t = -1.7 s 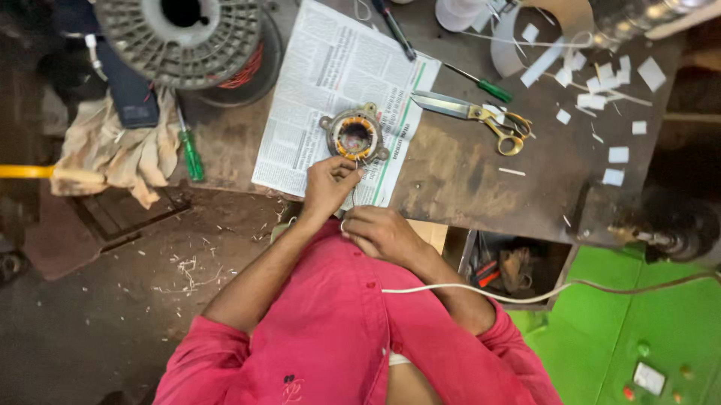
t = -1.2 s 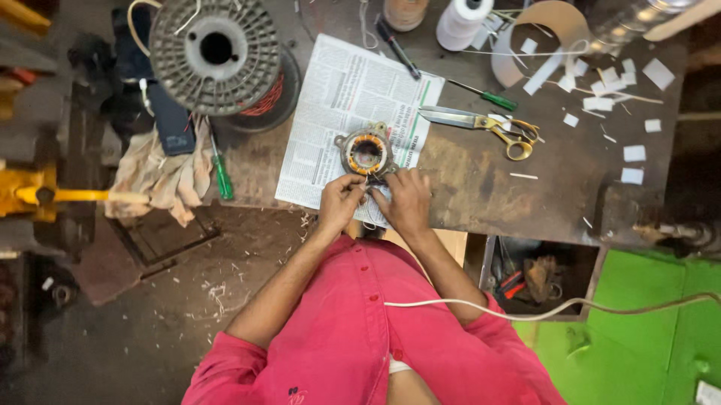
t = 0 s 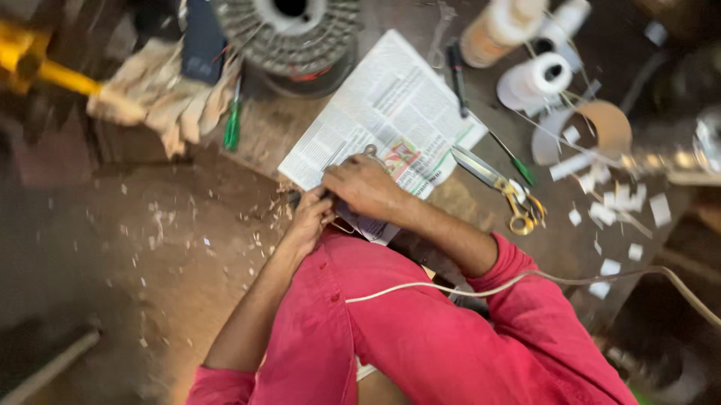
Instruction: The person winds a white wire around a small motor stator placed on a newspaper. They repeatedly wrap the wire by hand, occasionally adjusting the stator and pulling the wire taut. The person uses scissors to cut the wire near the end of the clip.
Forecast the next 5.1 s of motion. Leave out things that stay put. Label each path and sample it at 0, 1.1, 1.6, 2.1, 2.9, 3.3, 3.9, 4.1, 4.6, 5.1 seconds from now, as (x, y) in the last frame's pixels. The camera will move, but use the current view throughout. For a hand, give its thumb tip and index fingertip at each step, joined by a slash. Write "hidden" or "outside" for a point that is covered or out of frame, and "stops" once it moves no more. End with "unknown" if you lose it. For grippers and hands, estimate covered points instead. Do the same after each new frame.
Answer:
small motor stator with copper windings: (356, 180) (363, 196) (357, 216) (366, 209) (355, 205) (356, 206) (349, 201) (347, 197) (337, 192) (331, 184)
white binding wire: (338, 225) (341, 175) (340, 193) (352, 194) (333, 202) (331, 203) (324, 189) (323, 177) (312, 173) (311, 165)
left hand: (333, 198)/(340, 191) (343, 179)/(340, 176) (342, 190)/(349, 197) (346, 204)/(346, 204) (323, 209)/(327, 218) (331, 207)/(321, 208) (329, 184)/(330, 190) (329, 182)/(332, 181) (314, 179)/(316, 180) (310, 164)/(316, 169)
right hand: (341, 196)/(332, 184) (352, 169)/(344, 165) (343, 197)/(344, 191) (360, 182)/(361, 176) (338, 173)/(344, 179) (335, 179)/(343, 183) (330, 188)/(331, 185) (325, 169)/(325, 165) (313, 169)/(310, 163) (305, 158)/(308, 153)

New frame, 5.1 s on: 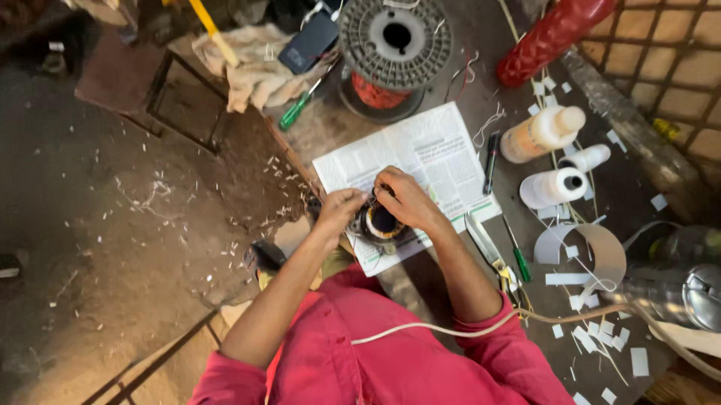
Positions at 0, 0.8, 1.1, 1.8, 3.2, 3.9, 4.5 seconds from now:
small motor stator with copper windings: (383, 222) (395, 228) (392, 240) (385, 245) (405, 212) stops
gold-handled scissors: (495, 260) (495, 260) (495, 260) (495, 260) (495, 276) (408, 265) (386, 231)
white binding wire: (371, 197) (354, 220) (362, 234) hidden (369, 230) (367, 214) (364, 200)
left hand: (365, 194)/(368, 200) (343, 210)/(348, 216) (346, 225)/(345, 236) (360, 247)/(364, 234) (370, 216)/(371, 217) (367, 206)/(370, 200) (372, 207)/(374, 207)
right hand: (374, 192)/(377, 188) (382, 210)/(386, 214) (368, 218)/(374, 225) (369, 248)/(363, 235) (502, 300)/(508, 314) (442, 287)/(424, 301) (410, 254)/(394, 267)

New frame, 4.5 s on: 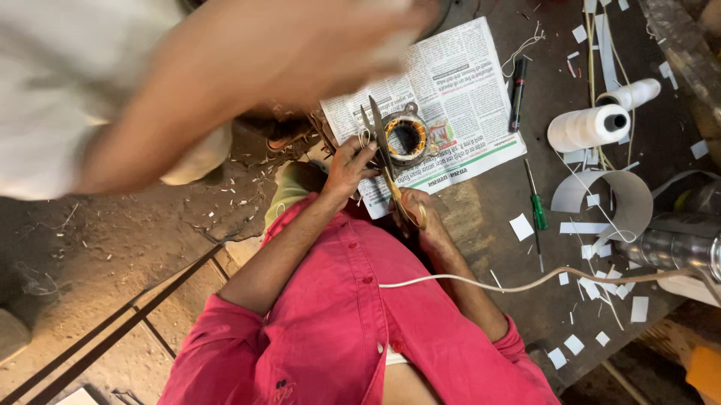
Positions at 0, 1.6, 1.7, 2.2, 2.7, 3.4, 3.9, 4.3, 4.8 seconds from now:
small motor stator with copper windings: (403, 137) (403, 137) (403, 137) (419, 151) (411, 144) (412, 147) (415, 145) stops
gold-handled scissors: (389, 174) (480, 182) (488, 181) (498, 172) (511, 160) stops
right hand: (410, 195)/(394, 210) (459, 226)/(473, 221) (465, 228)/(479, 222) (432, 152)/(443, 137) (420, 139)/(420, 125) (420, 148)/(415, 129) (422, 150)/(419, 127) (435, 164)/(431, 143) (431, 173)/(424, 160)

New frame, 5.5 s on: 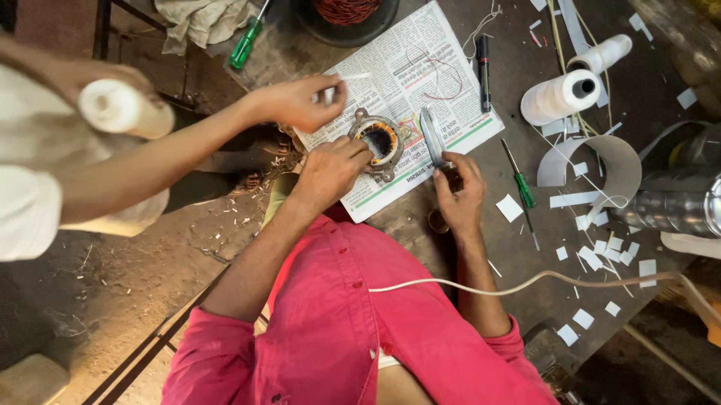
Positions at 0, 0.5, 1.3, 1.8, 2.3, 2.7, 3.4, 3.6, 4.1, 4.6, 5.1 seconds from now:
left hand: (367, 171)/(368, 158) (387, 174)/(381, 167) (379, 173)/(379, 163) (378, 171)/(376, 162) (368, 167)/(373, 162) (377, 178)/(374, 165) (367, 178)/(360, 172) (363, 173)/(360, 170) (367, 178)/(366, 169) (363, 174)/(363, 170) (370, 182)/(365, 174)
right hand: (437, 170)/(444, 154) (420, 177)/(422, 162) (412, 166)/(415, 153) (409, 164)/(410, 150) (410, 163)/(411, 151) (412, 157)/(414, 141) (383, 146)/(379, 133) (381, 149)/(378, 137) (380, 144)/(373, 128) (376, 152)/(371, 128) (375, 148)/(369, 133)

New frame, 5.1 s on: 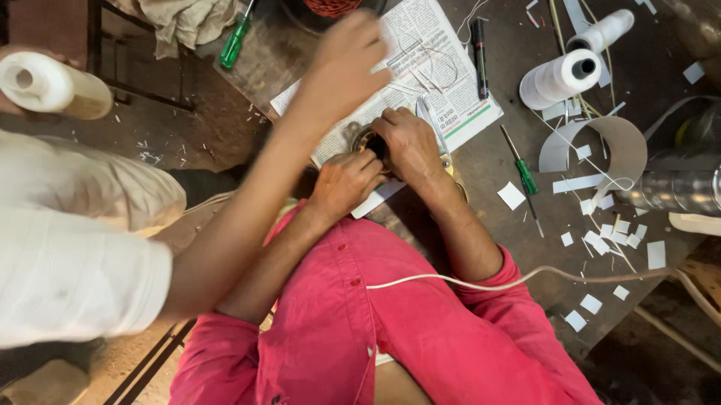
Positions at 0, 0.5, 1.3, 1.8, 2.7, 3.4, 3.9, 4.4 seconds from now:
bunch of short white insulation sleeves: (406, 88) (406, 88) (406, 88) (372, 66) (369, 75) (358, 122) (349, 214) (339, 235)
left hand: (381, 179)/(375, 170) (376, 176)/(370, 170) (347, 177)/(345, 162) (316, 184)/(315, 176) (317, 183)/(318, 175) (346, 174)/(340, 155) (400, 190)/(404, 175) (384, 200)/(392, 186)
right hand: (383, 144)/(376, 129) (393, 145)/(387, 128) (439, 71)/(445, 67) (421, 59)/(424, 39) (417, 73)/(422, 53) (397, 111)/(400, 93) (431, 159)/(433, 147) (420, 173)/(411, 169)

